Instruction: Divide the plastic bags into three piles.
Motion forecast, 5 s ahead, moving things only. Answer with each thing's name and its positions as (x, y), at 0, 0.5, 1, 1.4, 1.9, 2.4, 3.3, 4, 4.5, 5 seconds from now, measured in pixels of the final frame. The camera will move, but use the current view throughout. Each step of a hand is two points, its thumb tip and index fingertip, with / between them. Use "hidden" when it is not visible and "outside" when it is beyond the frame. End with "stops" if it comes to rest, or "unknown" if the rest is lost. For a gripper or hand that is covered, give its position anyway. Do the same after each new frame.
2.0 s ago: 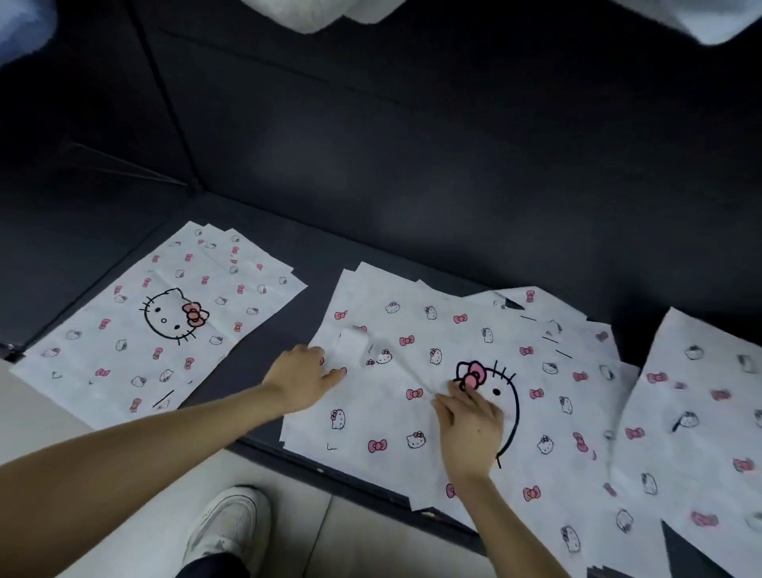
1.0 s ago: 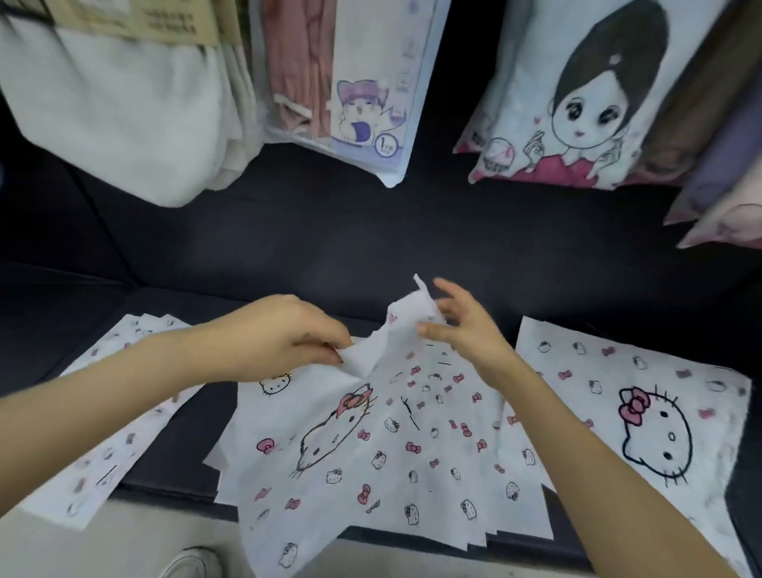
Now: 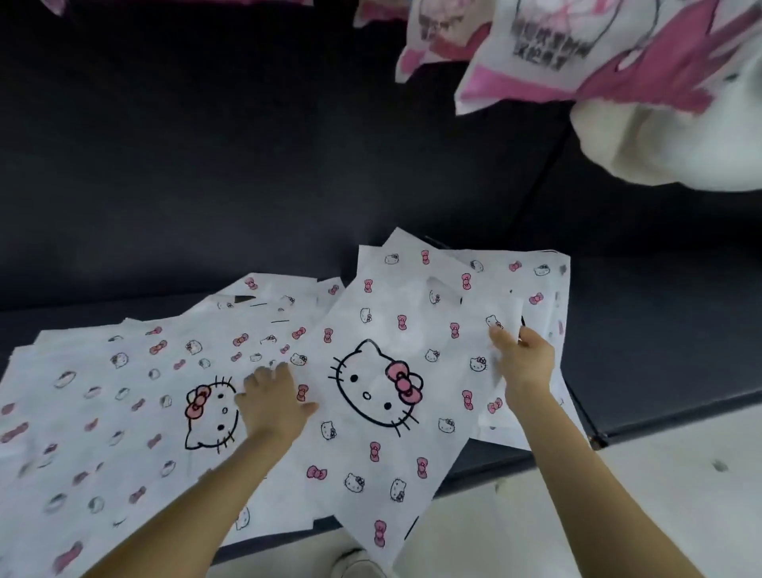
large Hello Kitty plastic bag: (399, 387) (393, 390) (466, 329) (469, 330) (460, 330) (500, 319) stops
small Hello Kitty plastic bag: (167, 411) (167, 411) (167, 411) (167, 411) (167, 411) (167, 411) (38, 410) outside outside outside
left hand: (320, 398)/(279, 367) (303, 385)/(269, 361) (366, 262)/(348, 246) (426, 381)/(399, 329) (337, 391)/(317, 373) (159, 432)/(136, 421) outside outside outside outside
right hand: (492, 329)/(506, 350) (505, 349)/(511, 373) (581, 355)/(580, 368) (566, 362)/(575, 377) (458, 325)/(490, 291) (274, 426)/(297, 408) (197, 367)/(188, 370) outside outside (136, 433)/(202, 402)

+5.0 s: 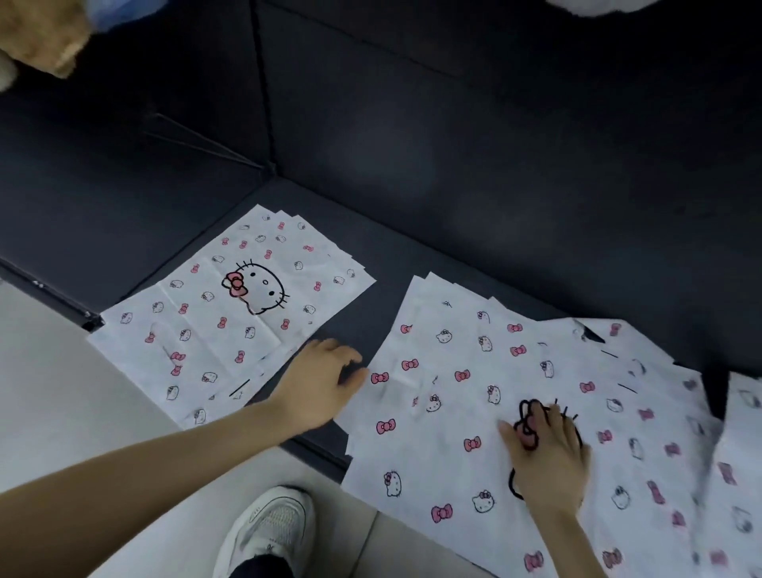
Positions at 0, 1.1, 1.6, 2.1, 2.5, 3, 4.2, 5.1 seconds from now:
large Hello Kitty plastic bag: (524, 441) outside outside outside (754, 520) (733, 491) stops
small Hello Kitty plastic bag: hidden (476, 421) (476, 421) (476, 421) (476, 421) (476, 421) (341, 341) (232, 311)
left hand: (370, 367)/(357, 361) outside/(668, 358) outside (734, 523)/(746, 465) (748, 538)/(758, 489) (592, 450)/(536, 422) (306, 299)/(291, 318) (302, 329)/(288, 302)
right hand: (499, 421)/(526, 417) outside outside outside outside outside (425, 339)/(415, 323) (480, 387)/(504, 378)

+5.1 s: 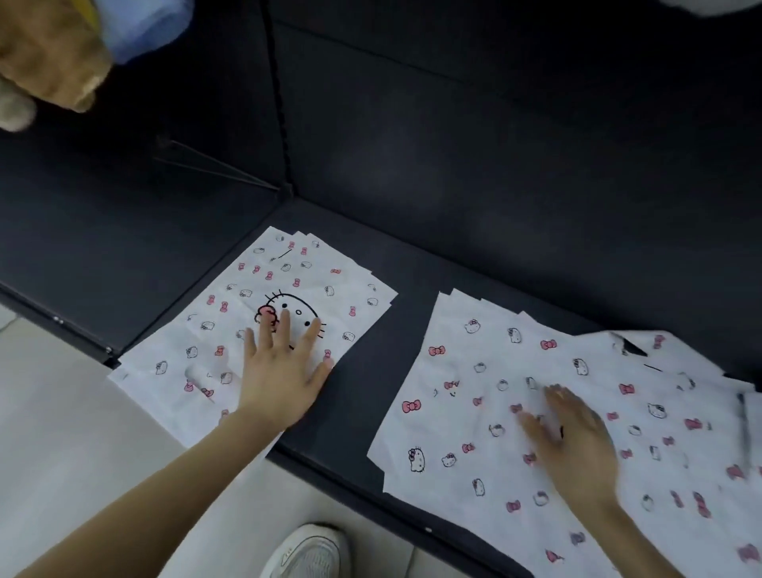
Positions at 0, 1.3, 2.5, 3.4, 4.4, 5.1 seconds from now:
small Hello Kitty plastic bag: (256, 340) (199, 342) hidden hidden hidden hidden
small Hello Kitty plastic bag: (530, 423) (376, 341) (249, 324) stops
large Hello Kitty plastic bag: hidden (565, 453) (565, 453) (698, 467) outside outside
left hand: (330, 356)/(312, 327) (309, 328)/(312, 336) (356, 381)/(343, 376) (583, 398)/(576, 393) outside (513, 472)/(504, 446)
right hand: (521, 411)/(543, 399) (437, 317)/(432, 305) (570, 484)/(603, 460) outside outside (747, 555)/(702, 544)

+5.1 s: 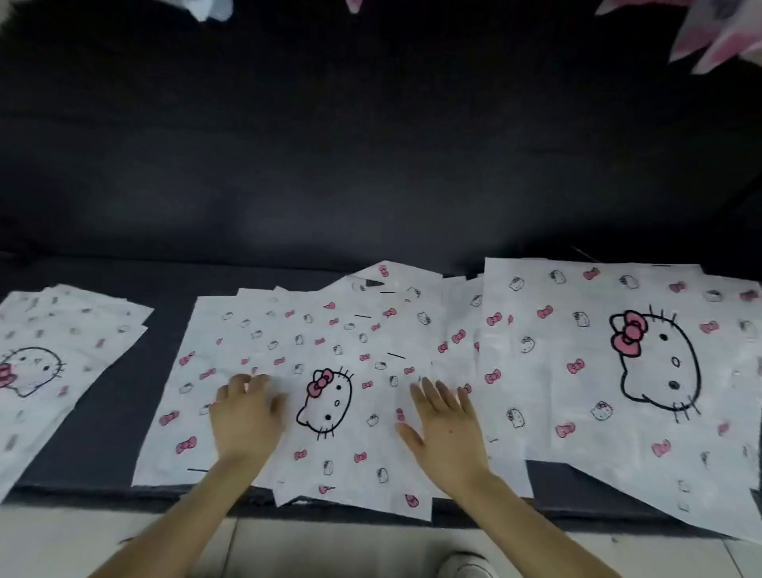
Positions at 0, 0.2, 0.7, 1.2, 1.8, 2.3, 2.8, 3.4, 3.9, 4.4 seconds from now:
small Hello Kitty plastic bag: (310, 399) (310, 399) (305, 379) (126, 352) (32, 395) (43, 397) (2, 404) (2, 404) (2, 404) hidden
small Hello Kitty plastic bag: hidden hidden hidden hidden (271, 357) (271, 357) (271, 357) (286, 364) (80, 347) (4, 385)
left hand: (277, 418)/(263, 400) (242, 434)/(217, 419) (221, 365)/(229, 361) outside/(8, 372) outside (54, 404)/(53, 397) (185, 395)/(153, 416) (194, 374)/(192, 360) outside outside
right hand: (406, 401)/(420, 408) (375, 415)/(394, 423) (373, 383)/(374, 390) (216, 335)/(223, 342) (94, 320)/(81, 327) (161, 328)/(159, 305) (369, 416)/(399, 384) (379, 375)/(386, 377) (203, 300)/(202, 297) (129, 316)/(132, 313)

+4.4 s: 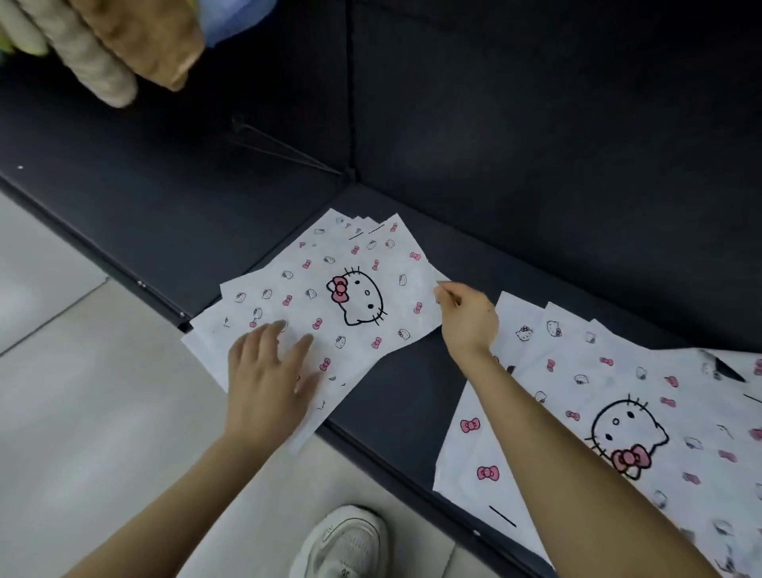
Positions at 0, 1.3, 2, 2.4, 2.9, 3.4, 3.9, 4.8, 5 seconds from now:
small Hello Kitty plastic bag: (619, 429) (580, 419) (362, 290) (362, 305) (372, 313) stops
large Hello Kitty plastic bag: hidden (640, 455) (640, 455) (640, 455) (640, 455) (638, 467) (755, 472) outside hidden
left hand: (313, 370)/(299, 345) (522, 393)/(498, 367) (320, 308)/(293, 285) (352, 341)/(331, 327) (532, 420)/(507, 396) (525, 408)/(505, 383) (592, 384)/(582, 370) outside outside
right hand: (443, 286)/(439, 281) (602, 436)/(585, 426) (355, 289)/(350, 280) (485, 332)/(483, 318) (696, 531)/(715, 506) (758, 525)/(715, 491) outside unknown

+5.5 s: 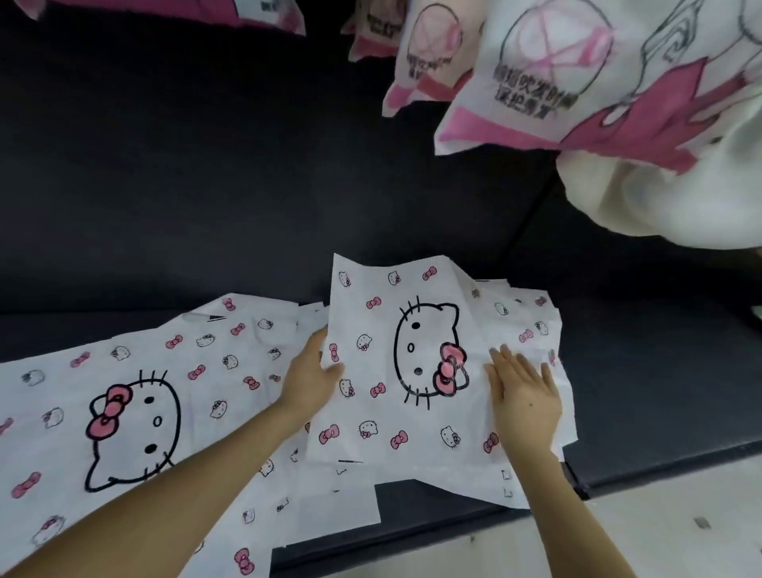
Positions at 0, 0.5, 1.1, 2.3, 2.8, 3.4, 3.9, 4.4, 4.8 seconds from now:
large Hello Kitty plastic bag: (131, 435) (131, 435) (134, 456) (343, 377) (440, 369) (432, 366) stops
small Hello Kitty plastic bag: hidden hidden hidden (141, 451) (141, 451) (141, 451) (141, 451) (125, 429) outside
left hand: (338, 360)/(334, 326) (345, 360)/(334, 330) (132, 464)/(142, 433) (169, 346)/(165, 352) (407, 388)/(408, 337) (345, 403)/(331, 385) (68, 492)/(25, 502) (16, 451)/(18, 457) outside
right hand: (496, 356)/(497, 356) (497, 378)/(500, 377) (259, 429)/(278, 411) (460, 373)/(456, 379) (560, 379)/(554, 393) (434, 391)/(444, 383) (220, 459)/(253, 442) (196, 429)/(209, 426) (3, 404)/(17, 412)

